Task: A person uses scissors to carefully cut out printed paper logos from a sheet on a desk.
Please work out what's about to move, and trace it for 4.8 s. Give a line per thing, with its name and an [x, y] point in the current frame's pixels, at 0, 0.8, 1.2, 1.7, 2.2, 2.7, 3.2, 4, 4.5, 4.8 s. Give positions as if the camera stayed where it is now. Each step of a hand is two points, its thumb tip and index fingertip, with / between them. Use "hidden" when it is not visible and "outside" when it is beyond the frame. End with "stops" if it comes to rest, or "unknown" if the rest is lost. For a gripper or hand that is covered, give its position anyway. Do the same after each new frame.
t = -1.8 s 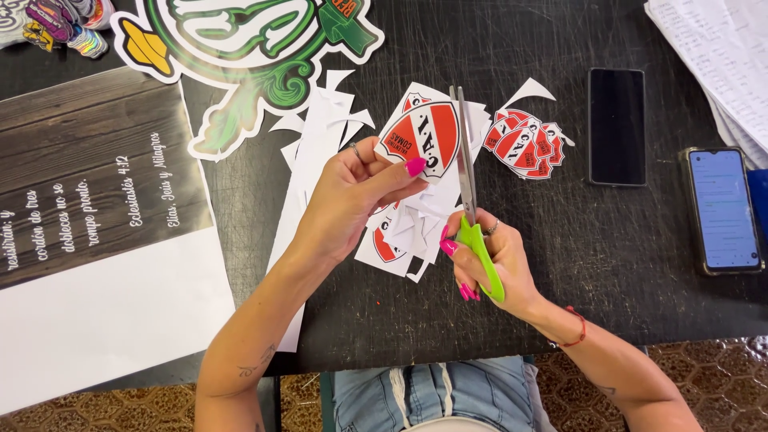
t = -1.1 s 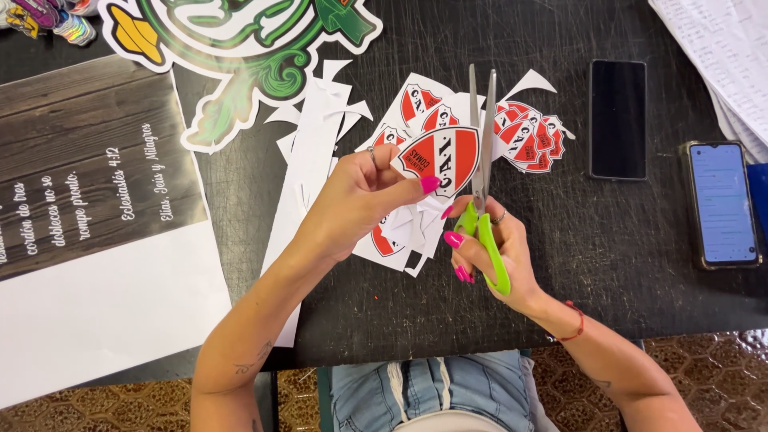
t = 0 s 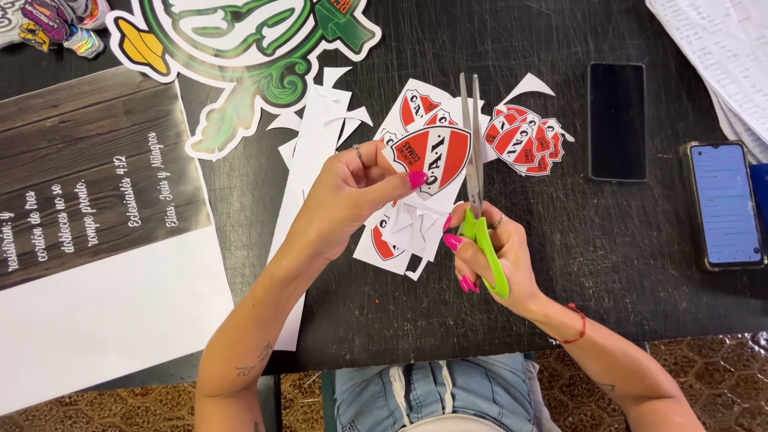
green-handled scissors: [475, 204] [506, 181] [536, 171] [489, 190] [454, 212] [453, 213] [455, 211] [461, 211] stops
trimmed red shield logo: [432, 156] [424, 187] [466, 200] [422, 155] [403, 149] [404, 154] [404, 153] [417, 155] [423, 158] [428, 164]
left hand: [422, 182]/[407, 183] [396, 190]/[417, 129] [472, 233]/[447, 201] [421, 171]/[399, 182] [403, 152]/[390, 166] [405, 156]/[395, 168] [407, 156]/[394, 171] [415, 160]/[407, 175] [422, 160]/[416, 176] [432, 168]/[422, 179]
right hand: [451, 240]/[450, 227] [465, 210]/[476, 177] [474, 195]/[506, 172] [465, 233]/[457, 191] [444, 259]/[432, 222] [443, 257]/[433, 223] [444, 254]/[436, 225] [444, 255]/[433, 235] [444, 249]/[436, 233] [444, 248]/[438, 232]

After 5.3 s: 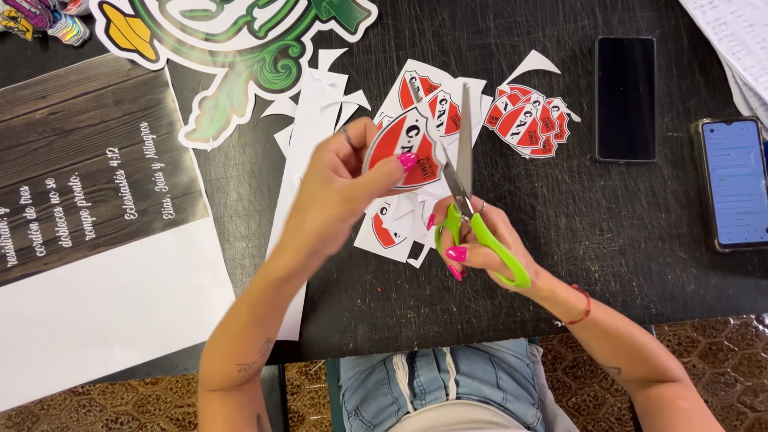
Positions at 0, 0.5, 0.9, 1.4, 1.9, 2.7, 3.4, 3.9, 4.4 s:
green-handled scissors: [463, 202] [447, 208] [446, 210] [447, 212] [453, 217] [462, 209] [464, 201] [464, 198] [454, 209]
trimmed red shield logo: [404, 152] [391, 166] [387, 169] [387, 170] [394, 179] [414, 164] [428, 158] [433, 157] [394, 175]
left hand: [410, 164]/[391, 167] [396, 179]/[377, 182] [397, 181]/[377, 184] [396, 185]/[380, 185] [404, 197]/[387, 199] [418, 182]/[415, 173] [429, 171]/[422, 173] [434, 170]/[422, 174] [399, 187]/[393, 184]
right hand: [447, 252]/[434, 221] [444, 257]/[436, 230] [445, 257]/[435, 232] [449, 263]/[438, 240] [444, 267]/[434, 239] [439, 252]/[440, 237] [438, 241]/[440, 229] [438, 238]/[440, 227] [439, 255]/[437, 232]

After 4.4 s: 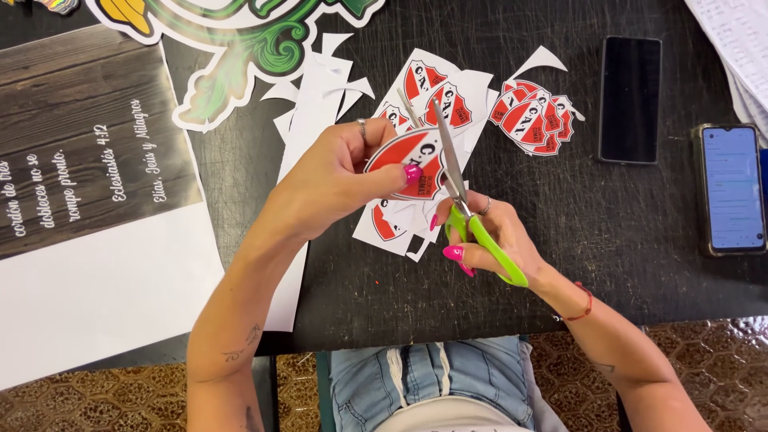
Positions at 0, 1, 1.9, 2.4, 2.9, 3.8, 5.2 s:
green-handled scissors: [461, 203] [461, 209] [467, 208] [471, 208] [471, 207] [477, 196] [456, 208]
trimmed red shield logo: [407, 164] [411, 172] [426, 176] [438, 175] [448, 178] [457, 167] [403, 183]
left hand: [411, 177]/[405, 173] [420, 188]/[388, 188] [432, 185]/[427, 188] [438, 186]/[431, 193] [448, 198]/[454, 203] [466, 176]/[453, 178] [401, 192]/[391, 185]

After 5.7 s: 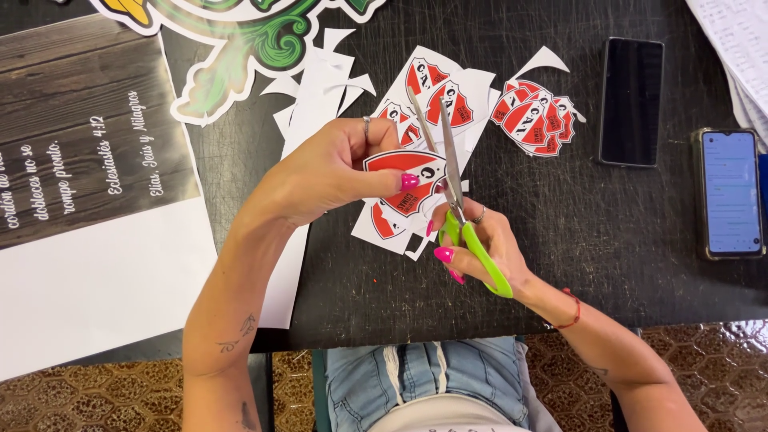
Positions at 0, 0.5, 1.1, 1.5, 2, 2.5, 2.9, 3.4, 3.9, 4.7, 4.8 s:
green-handled scissors: [457, 208] [460, 210] [467, 211] [468, 210] [469, 210] [469, 208] [454, 199] [528, 202] [498, 201] [477, 185] [485, 182]
trimmed red shield logo: [406, 181] [412, 187] [425, 186] [428, 187] [433, 188] [438, 187] [440, 158] [529, 108] [549, 114] stops
white paper piece with red shield logo: [424, 77] [424, 77] [424, 77] [424, 77] [424, 77] [424, 77] [424, 77] [424, 77] [447, 70] [412, 43] [440, 66]
left hand: [407, 191]/[396, 183] [411, 196]/[403, 191] [417, 193]/[409, 189] [425, 194]/[413, 190] [442, 198]/[427, 196] [451, 195]/[437, 197] [432, 162]/[437, 170] [481, 111]/[477, 91] [453, 114]/[437, 72] [429, 81]/[414, 80] [457, 108]/[439, 111]
right hand: [444, 255]/[434, 229] [442, 258]/[431, 231] [444, 252]/[435, 232] [444, 253]/[438, 233] [443, 249]/[434, 225] [442, 247]/[431, 218] [437, 230]/[424, 220] [530, 275]/[477, 239] [489, 254]/[460, 228] [447, 223]/[443, 180] [454, 221]/[449, 176]

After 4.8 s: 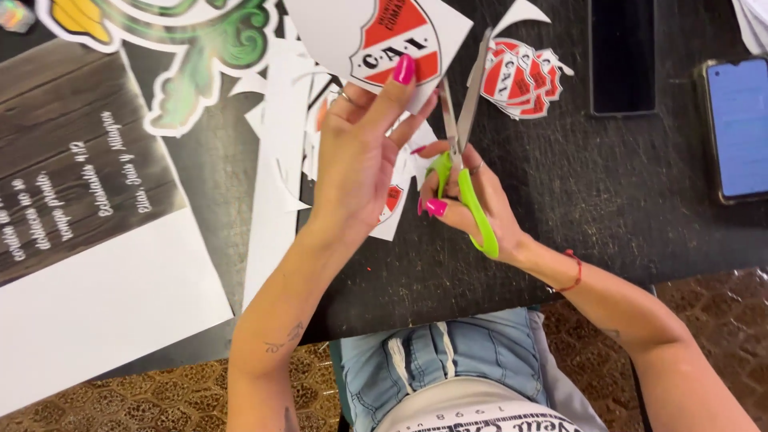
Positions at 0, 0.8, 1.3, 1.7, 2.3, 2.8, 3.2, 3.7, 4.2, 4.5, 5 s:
green-handled scissors: [458, 158] [479, 145] [479, 144] [480, 144] [484, 145] [487, 149] [487, 150] [486, 153] stops
white paper piece with red shield logo: [386, 42] [431, 74] [432, 74] [432, 77] [432, 72] [433, 67] [431, 62] [428, 59] [438, 70] stops
left hand: [407, 85]/[394, 90] [449, 109]/[433, 125] [450, 110]/[442, 116] [451, 112]/[429, 136] [453, 112]/[434, 132] [456, 112]/[459, 107] [454, 109]/[442, 117] [451, 105]/[450, 99] [459, 111]/[454, 116] [460, 115]/[457, 114] [458, 112]/[458, 107]
right hand: [430, 204]/[422, 157] [444, 185]/[451, 144] [443, 188]/[449, 141] [446, 186]/[451, 148] [449, 185]/[460, 166] [453, 186]/[465, 173] [456, 186]/[456, 174] [454, 191]/[451, 178] [452, 189]/[465, 174] stops

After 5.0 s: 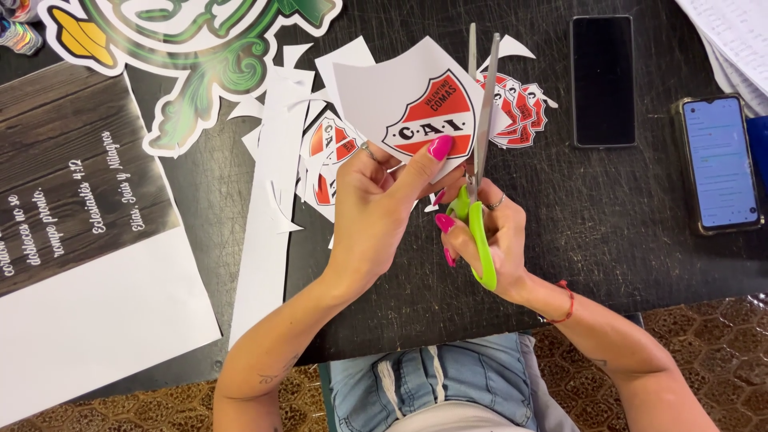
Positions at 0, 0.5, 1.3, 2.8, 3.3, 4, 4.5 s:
green-handled scissors: [474, 187] [472, 189] [468, 192] [456, 205] [451, 210] [460, 198] [514, 178]
white paper piece with red shield logo: [419, 112] [415, 112] [406, 114] [384, 119] [372, 123] [395, 135] [398, 219]
left hand: [441, 149]/[441, 144] [436, 152]/[442, 135] [429, 152]/[444, 137] [400, 159]/[410, 153] [390, 169]/[390, 171] [399, 181]/[412, 174] [366, 216]/[398, 190]
right hand: [441, 218]/[449, 203] [441, 222]/[445, 209] [440, 230]/[441, 217] [429, 236]/[431, 231] [425, 242]/[426, 236] [433, 237]/[429, 221] [436, 202]/[481, 169]

